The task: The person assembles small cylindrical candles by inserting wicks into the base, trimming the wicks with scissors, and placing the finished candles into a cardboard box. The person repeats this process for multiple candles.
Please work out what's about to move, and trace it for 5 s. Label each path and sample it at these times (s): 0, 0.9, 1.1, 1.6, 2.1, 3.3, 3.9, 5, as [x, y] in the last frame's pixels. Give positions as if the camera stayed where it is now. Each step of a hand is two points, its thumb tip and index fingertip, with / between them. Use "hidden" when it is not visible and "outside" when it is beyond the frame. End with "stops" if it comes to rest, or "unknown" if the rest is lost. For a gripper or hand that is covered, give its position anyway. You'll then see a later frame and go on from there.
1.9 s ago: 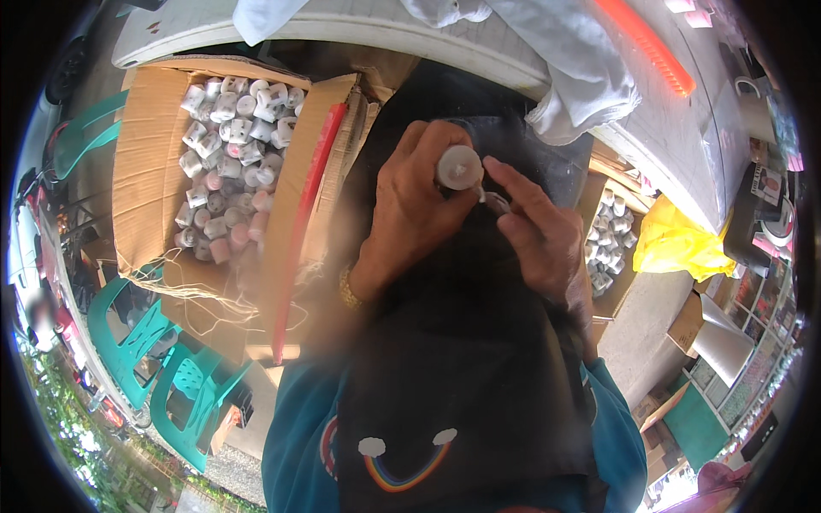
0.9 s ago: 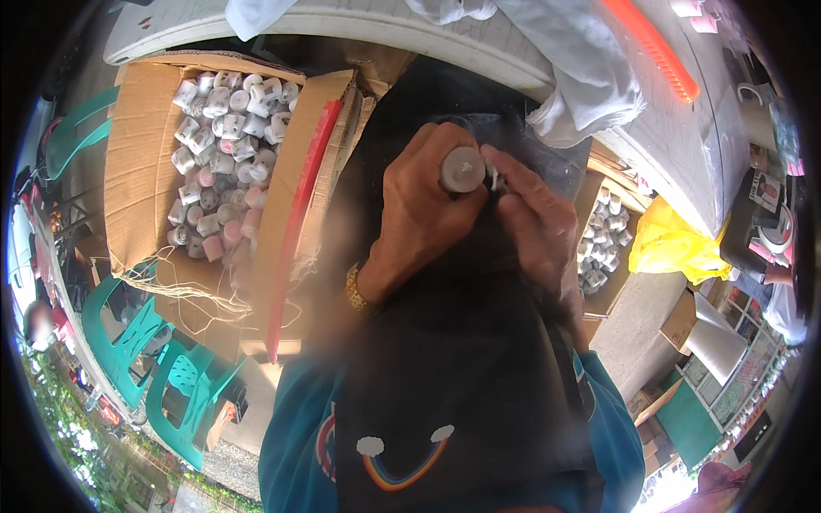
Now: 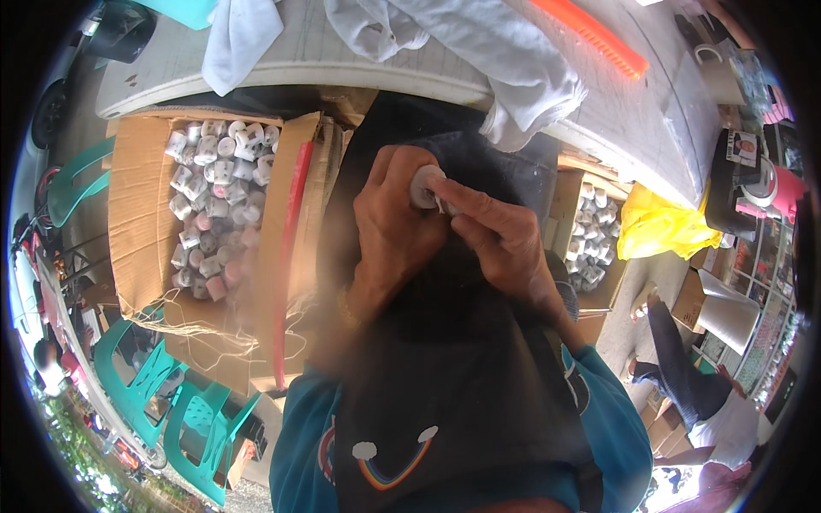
small cylindrical candle: [427, 186] [413, 173] [410, 171] [404, 177] [394, 175] [399, 180] hidden [418, 187]
left hand: [441, 183]/[431, 165] [441, 178]/[420, 163] [436, 176]/[419, 159] [424, 183]/[412, 172] [412, 180]/[404, 169] [420, 189]/[412, 176] [424, 190]/[413, 177] [434, 195]/[428, 176]
right hand: [459, 224]/[434, 184] [450, 216]/[439, 179] [480, 190]/[483, 147] [694, 236]/[712, 211] [701, 254]/[703, 238] [677, 256]/[681, 226] [687, 264]/[692, 251] [558, 22]/outside

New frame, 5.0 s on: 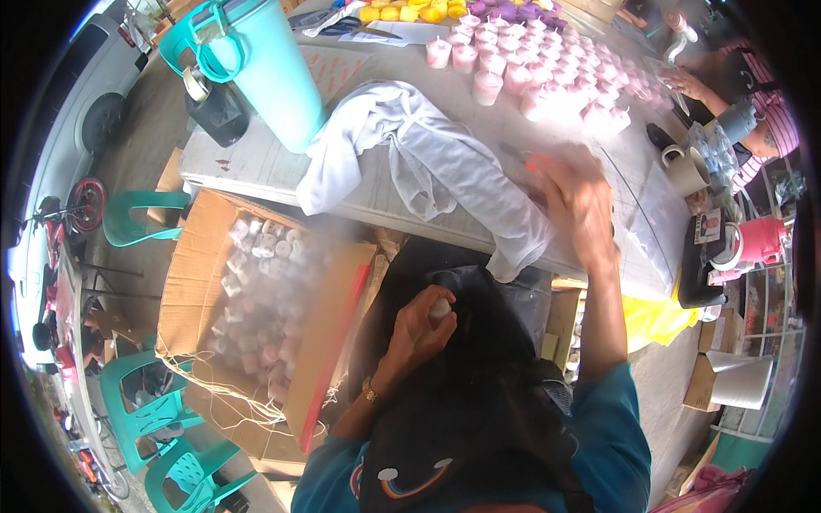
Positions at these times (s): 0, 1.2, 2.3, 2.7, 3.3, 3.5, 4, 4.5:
small cylindrical candle: [440, 308] [463, 324] hidden hidden [489, 315] stops
black-handled scissors: hidden [505, 207] [568, 219] [559, 248] [488, 263] [470, 270] [445, 301] hidden
white cloth: [423, 154] [444, 107] [426, 133] stops
left hand: [451, 314]/[448, 300] [466, 330]/[463, 312] [499, 327]/[505, 306] [552, 307]/[553, 285] [475, 329]/[471, 294] [451, 337]/[450, 299] [430, 358]/[411, 306] [403, 318]/[384, 302]
right hand: [541, 179]/[537, 161] [445, 33]/[435, 29] [581, 234]/[580, 207] [564, 244]/[569, 221] [480, 283]/[485, 257] [455, 291]/[459, 264] [470, 283]/[467, 269] [553, 222]/[550, 218]

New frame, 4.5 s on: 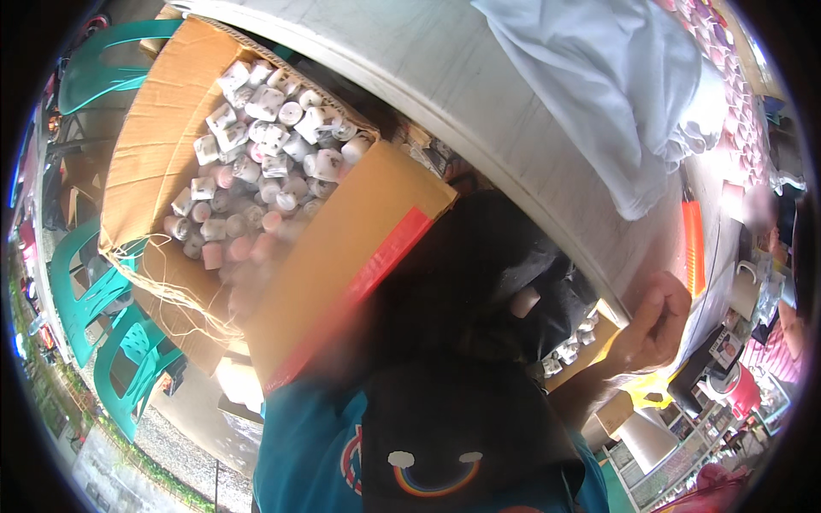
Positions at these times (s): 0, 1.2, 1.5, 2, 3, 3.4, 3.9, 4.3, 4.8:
left hand: [416, 247]/[400, 217] [449, 202]/[438, 182] [446, 199]/[435, 179] [439, 190]/[429, 172] [440, 182]/[431, 166] [447, 158]/[439, 143] [457, 129]/[449, 117] [436, 159]/[428, 146] [407, 201]/[395, 190]
right hand: [660, 287]/[658, 277] [652, 298]/[662, 283] [651, 290]/[656, 275] [642, 289]/[651, 271] [642, 292]/[652, 271] [629, 300]/[641, 282] [622, 299]/[631, 287] [633, 296]/[645, 279] [645, 267]/[644, 255]

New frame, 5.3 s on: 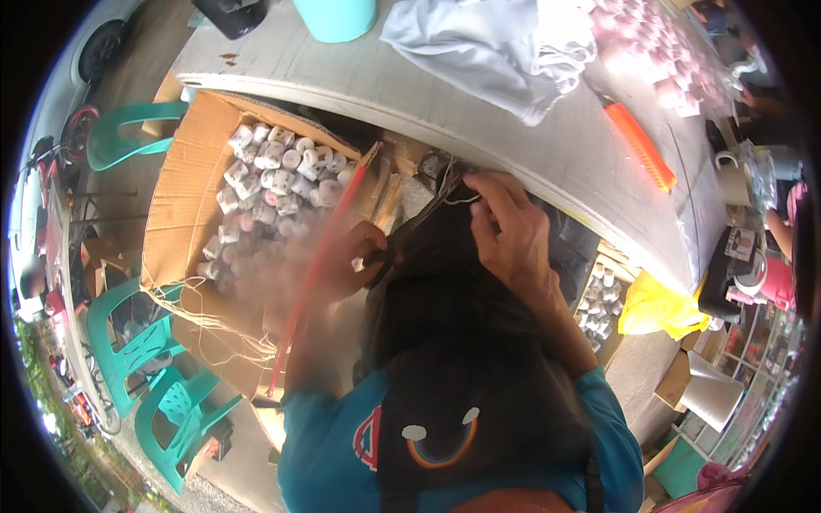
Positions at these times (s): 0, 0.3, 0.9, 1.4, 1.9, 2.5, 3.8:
black-handled scissors: [413, 226] [456, 215] [592, 184] [660, 131] [652, 123] [652, 123] hidden
long white wick: [459, 196] [533, 211] [662, 248] [661, 289] [642, 282] [596, 267] [590, 289]
left hand: [383, 262]/[378, 249] [379, 291]/[369, 265] [498, 199]/[526, 185] [637, 115]/[656, 109] [679, 193]/[694, 175] [554, 234]/[552, 231] [500, 272]/[495, 252]
right hand: [479, 209]/[475, 180] [457, 238]/[469, 185] [688, 293]/[689, 288] [673, 310]/[672, 303] [658, 290]/[654, 280] [676, 306]/[688, 294] [594, 269]/[595, 268]

